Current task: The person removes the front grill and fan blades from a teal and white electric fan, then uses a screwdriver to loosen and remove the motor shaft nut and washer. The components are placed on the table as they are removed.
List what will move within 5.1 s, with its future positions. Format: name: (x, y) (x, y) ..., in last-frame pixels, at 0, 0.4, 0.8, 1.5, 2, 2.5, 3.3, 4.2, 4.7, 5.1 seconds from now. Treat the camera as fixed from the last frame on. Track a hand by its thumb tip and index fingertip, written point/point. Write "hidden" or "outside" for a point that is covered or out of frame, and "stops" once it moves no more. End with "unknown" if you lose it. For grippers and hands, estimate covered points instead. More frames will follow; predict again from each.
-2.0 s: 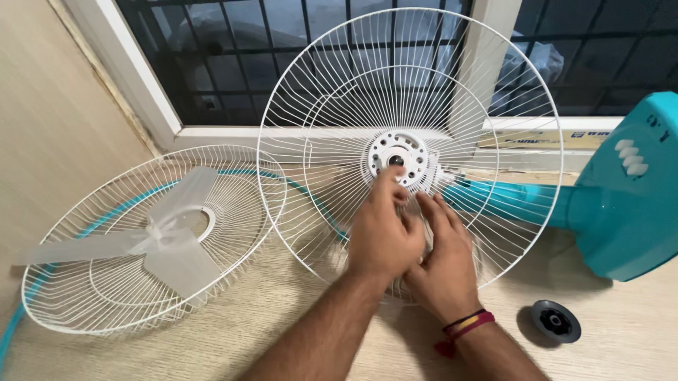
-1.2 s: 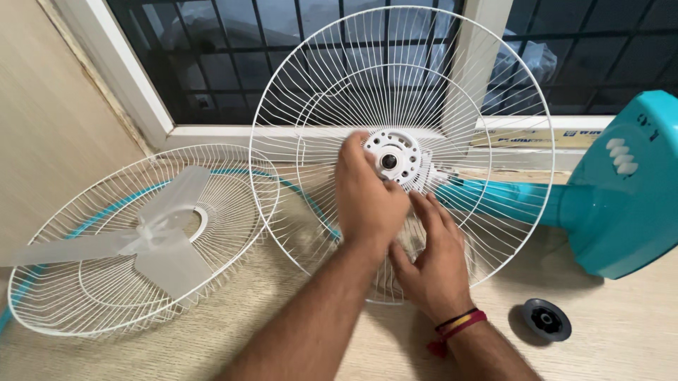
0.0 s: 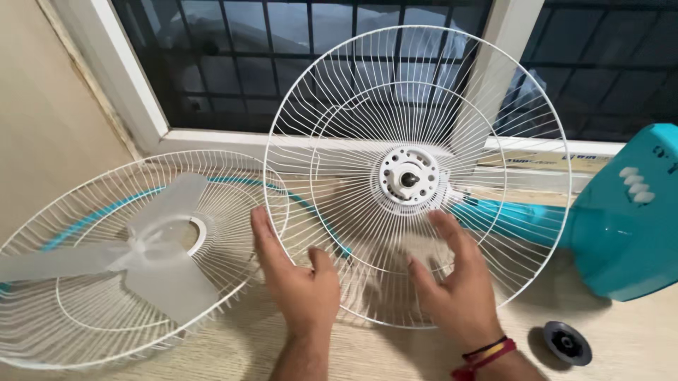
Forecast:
left hand: (312, 246)/(254, 209) (319, 240)/(298, 210) (319, 250)/(300, 207) (316, 250)/(300, 208) (316, 249)/(301, 210) (317, 247)/(301, 210) (312, 246)/(296, 211) (310, 246)/(290, 212) stops
right hand: (412, 259)/(435, 207) (386, 167)/(416, 154) (379, 176)/(395, 158) (388, 191)/(391, 162) (375, 176)/(416, 160) (390, 192)/(383, 138) (388, 176)/(419, 143) (395, 195)/(393, 164) (393, 187)/(401, 159) (387, 190)/(413, 152)

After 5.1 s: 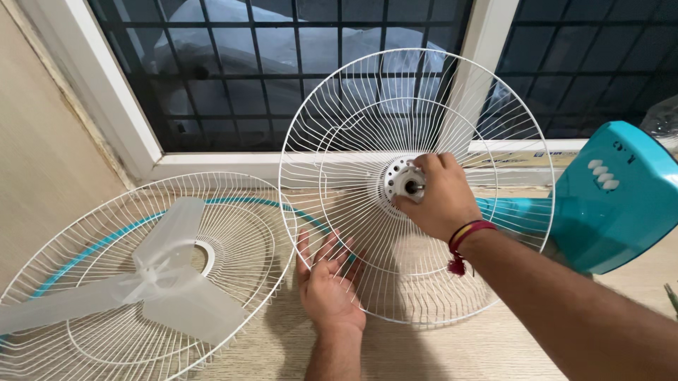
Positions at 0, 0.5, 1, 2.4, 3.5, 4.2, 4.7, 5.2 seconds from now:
white plastic lock nut: (410, 185) (412, 186) (416, 197) (410, 189) (412, 189) (411, 188) (418, 192) (427, 187)
right hand: (398, 203)/(419, 166) (403, 197)/(421, 163) (399, 215)/(395, 193) (397, 201)/(409, 173) (395, 199)/(426, 184) (399, 205)/(410, 171) (425, 203)/(399, 183) (433, 184)/(420, 170)

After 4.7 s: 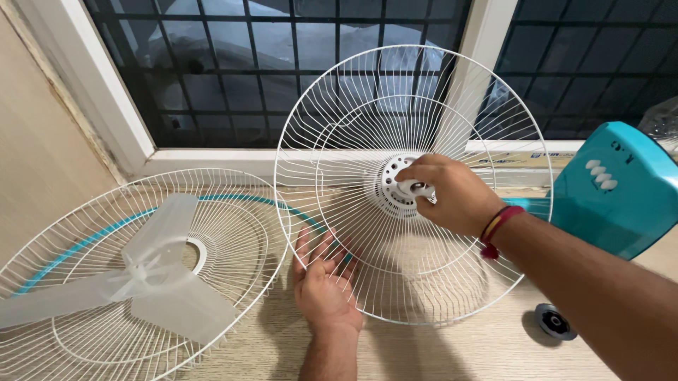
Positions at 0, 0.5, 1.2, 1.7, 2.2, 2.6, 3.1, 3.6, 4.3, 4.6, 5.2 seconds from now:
white wire rear fan grill: (408, 180) (408, 179) (411, 182) (411, 183) (411, 179) (412, 182) (410, 183) (416, 179) (413, 187) (419, 186) (416, 191)
white plastic lock nut: (416, 187) (426, 183) (575, 286) (578, 295) (581, 304) stops
left hand: (323, 262)/(306, 229) (326, 261)/(309, 228) (333, 264)/(314, 230) (336, 265)/(316, 230) (334, 261)/(315, 227) (329, 263)/(310, 228) (329, 264)/(310, 230) (329, 262)/(313, 226) (328, 263)/(303, 222) (308, 255)/(329, 225) (349, 244)/(403, 220)
right hand: (422, 200)/(398, 179) (431, 180)/(419, 166) (583, 291)/(560, 265) (579, 311)/(562, 293) (577, 331)/(573, 301) (503, 263)/(553, 238) (498, 260)/(501, 242) (595, 209)/(525, 196) (616, 185)/(509, 185) (557, 178)/(517, 176) (533, 213)/(523, 187)

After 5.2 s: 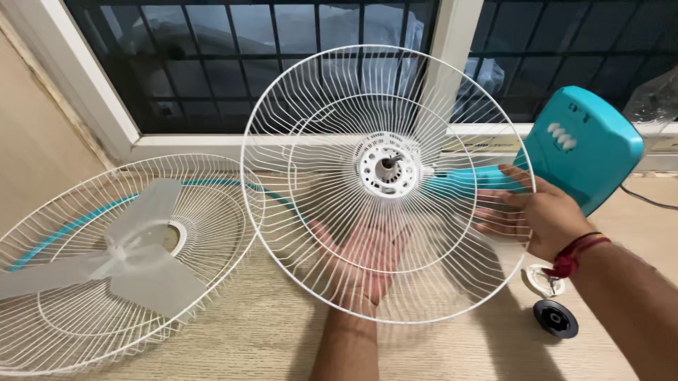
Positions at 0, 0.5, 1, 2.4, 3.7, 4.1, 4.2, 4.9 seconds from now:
white wire rear fan grill: (388, 171) (390, 148) (283, 173) (124, 231) (132, 236) stops
white plastic lock nut: (545, 280) (545, 280) (545, 280) (545, 280) (545, 280) (503, 288) (497, 289) (444, 298)
black round blade cap: (555, 319) (555, 319) (555, 319) (555, 319) (555, 319) (530, 334) (526, 336) (487, 359)
teal fan body with white motor: (506, 180) (506, 180) (499, 181) (480, 206) (497, 191) (498, 187) stops
left hand: (319, 226)/(378, 203) (315, 219)/(370, 194) (335, 228)/(363, 201) (391, 254)/(371, 228) (390, 245)/(404, 261) (392, 250)/(404, 264) (392, 250)/(404, 262) (395, 275)/(396, 287)
right hand: (507, 194)/(501, 167) (526, 176)/(530, 144) (429, 170)/(417, 153) (215, 207)/(242, 217) (492, 215)/(461, 197) (507, 296)/(519, 285) (490, 304)/(508, 286) (454, 315)/(440, 289)

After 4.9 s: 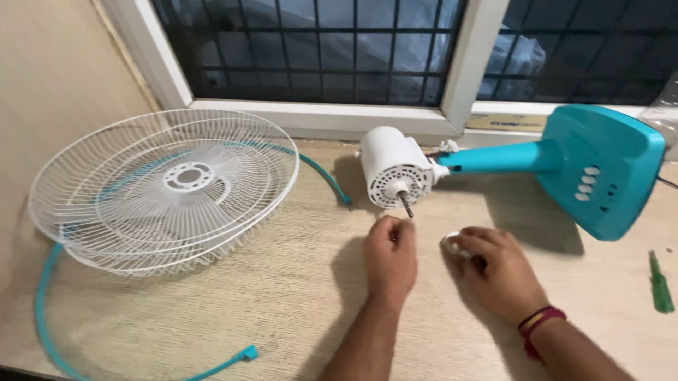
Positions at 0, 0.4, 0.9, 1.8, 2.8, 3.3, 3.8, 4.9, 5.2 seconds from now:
white plastic lock nut: (453, 244) hidden hidden (297, 242) stops
black round blade cap: (477, 265) (446, 259) (405, 249) (340, 232) (510, 252) (508, 251) (500, 250) (491, 256) (491, 256)
tiny metal nut: (668, 250) hidden hidden hidden hidden hidden outside (473, 260) (410, 255)
left hand: (411, 219)/(411, 231) (425, 265)/(426, 255) (306, 235)/(307, 222) (352, 248)/(333, 213) (533, 278)/(511, 238) (532, 281)/(510, 232) (525, 278)/(500, 229) (457, 269)/(469, 250) (394, 260)/(402, 250)
right hand: (461, 261)/(451, 238) (431, 280)/(439, 230) (364, 266)/(353, 241) (401, 276)/(403, 235) outside (673, 266)/(673, 263) outside (468, 261)/(474, 259) (411, 256)/(411, 252)

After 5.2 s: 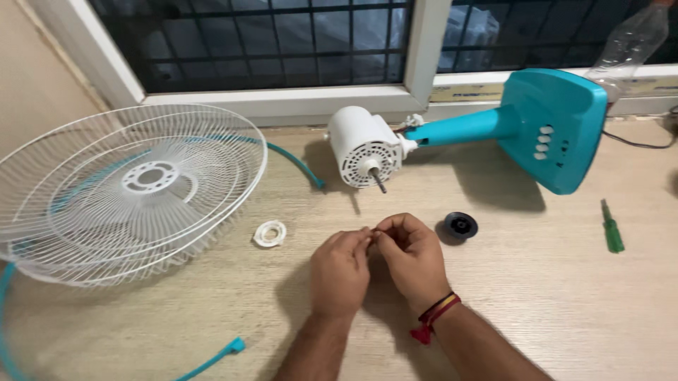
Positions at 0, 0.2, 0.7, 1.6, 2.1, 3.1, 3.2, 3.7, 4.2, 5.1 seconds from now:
white plastic lock nut: (270, 234) (270, 234) (257, 230) (267, 232) (262, 231) (255, 229) stops
black round blade cap: (460, 225) (460, 225) (460, 225) (460, 225) (460, 225) (441, 227) (428, 227) (359, 224) (323, 210) (262, 186)
left hand: (361, 239)/(369, 229) (285, 230)/(287, 226) (242, 230)/(243, 227) (256, 226)/(262, 224) (251, 234)/(260, 211) (338, 232)/(336, 216) (355, 236)/(350, 217) (339, 245)/(348, 209) (297, 191)/(290, 181) (315, 197)/(307, 174)
right hand: (378, 233)/(377, 230) (339, 260)/(332, 249) (270, 240)/(262, 230) (301, 224)/(301, 205) (316, 230)/(312, 213) (426, 233)/(435, 215) (414, 232)/(420, 211) (347, 229)/(347, 221) (372, 240)/(364, 219) (406, 199)/(404, 186)

